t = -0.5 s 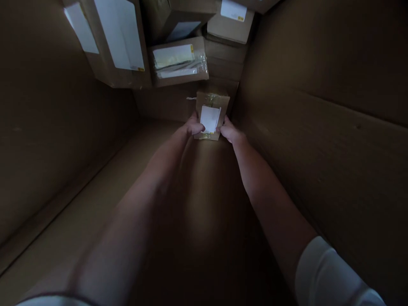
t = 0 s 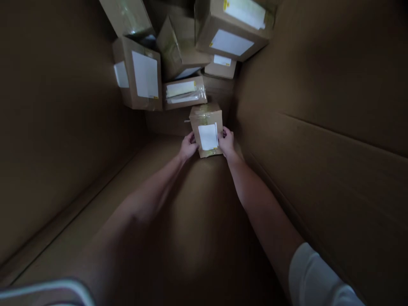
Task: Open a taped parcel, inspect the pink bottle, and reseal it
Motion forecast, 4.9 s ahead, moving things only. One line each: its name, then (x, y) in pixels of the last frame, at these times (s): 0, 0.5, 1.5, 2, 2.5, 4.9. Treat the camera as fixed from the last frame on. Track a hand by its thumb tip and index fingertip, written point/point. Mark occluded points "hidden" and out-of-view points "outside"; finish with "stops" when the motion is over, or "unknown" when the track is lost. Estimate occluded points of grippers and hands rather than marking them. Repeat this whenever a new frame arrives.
small taped cardboard parcel: (207, 132) (205, 158) hidden hidden outside outside
left hand: (200, 145)/(199, 130) (181, 180)/(178, 144) unknown
right hand: (219, 134)/(222, 126) (235, 163)/(235, 138) unknown

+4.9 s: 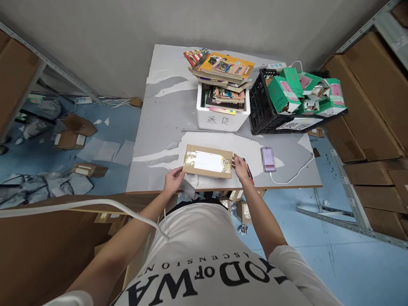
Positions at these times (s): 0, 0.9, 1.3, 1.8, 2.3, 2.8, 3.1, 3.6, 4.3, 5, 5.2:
left hand: (186, 172)/(185, 167) (189, 167)/(189, 169) (188, 161)/(188, 168) (186, 162)/(187, 166) unknown

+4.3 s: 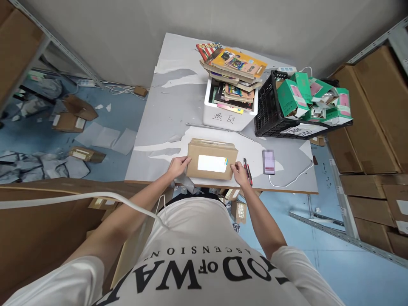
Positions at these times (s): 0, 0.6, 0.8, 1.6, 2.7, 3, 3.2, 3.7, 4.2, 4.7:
red and black utility knife: (248, 173) (248, 173) (248, 173) (248, 173) (248, 166) (214, 148) (206, 152) (208, 154) (249, 161) (247, 165)
left hand: (190, 160)/(190, 164) (193, 155)/(188, 163) (189, 155)/(189, 161) (191, 157)/(189, 164) (203, 170)/(210, 166) (202, 170)/(210, 166) (201, 169)/(210, 166) (202, 169)/(210, 167) (202, 169)/(209, 166) (210, 171)/(208, 147)
right hand: (232, 165)/(232, 167) (230, 162)/(231, 166) (235, 164)/(230, 166) (234, 163)/(233, 166) (247, 171)/(249, 169) (222, 157)/(216, 145) (212, 156)/(201, 150) (217, 157)/(202, 153) (261, 165)/(244, 159) (248, 171)/(247, 161)

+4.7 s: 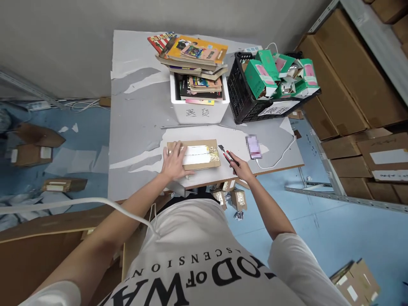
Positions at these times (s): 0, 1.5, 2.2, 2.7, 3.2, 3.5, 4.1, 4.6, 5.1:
red and black utility knife: (228, 157) (238, 167) (216, 135) (208, 132) (219, 174) (219, 178) (217, 137) (223, 154) (220, 155)
left hand: (194, 171)/(186, 147) (182, 154)/(173, 138) (177, 176)/(175, 172) (188, 187)/(183, 182) (180, 136)/(179, 130) (184, 136)/(185, 137) (164, 165)/(165, 162) (174, 166)/(161, 146) (187, 171)/(180, 144)
right hand: (232, 162)/(230, 152) (237, 169)/(236, 166) (217, 131)/(219, 134) (208, 131)/(211, 131) (220, 177)/(220, 174) (218, 180)/(218, 177) (218, 139)/(219, 137) (224, 156)/(225, 148) (224, 163)/(222, 150)

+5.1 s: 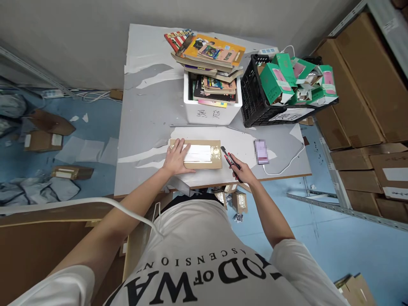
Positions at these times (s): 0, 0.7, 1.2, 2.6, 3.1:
red and black utility knife: (230, 160) (235, 172) (238, 163) hidden (235, 170)
left hand: (194, 172)/(189, 144) (195, 171)/(190, 144) (194, 164)/(193, 150) (189, 173)/(197, 164) (178, 170)/(181, 150)
right hand: (231, 167)/(231, 154) (239, 179)/(232, 168) (238, 172)/(240, 164) (204, 132)/(203, 124) (199, 167)/(197, 164)

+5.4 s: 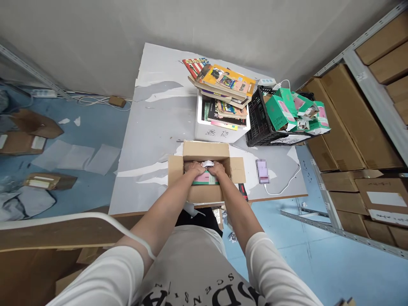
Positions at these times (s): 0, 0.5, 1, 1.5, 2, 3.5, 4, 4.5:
crumpled white packing paper: (207, 164) (208, 167) (209, 168) (208, 167) (209, 170) (135, 183) (147, 175) (150, 176)
left hand: (207, 168)/(200, 166) (208, 175)/(208, 171) (207, 177)/(207, 173) (206, 178)/(206, 172) (204, 179)/(205, 174) (133, 183)/(139, 181) (142, 179)/(139, 179) (145, 183)/(138, 180)

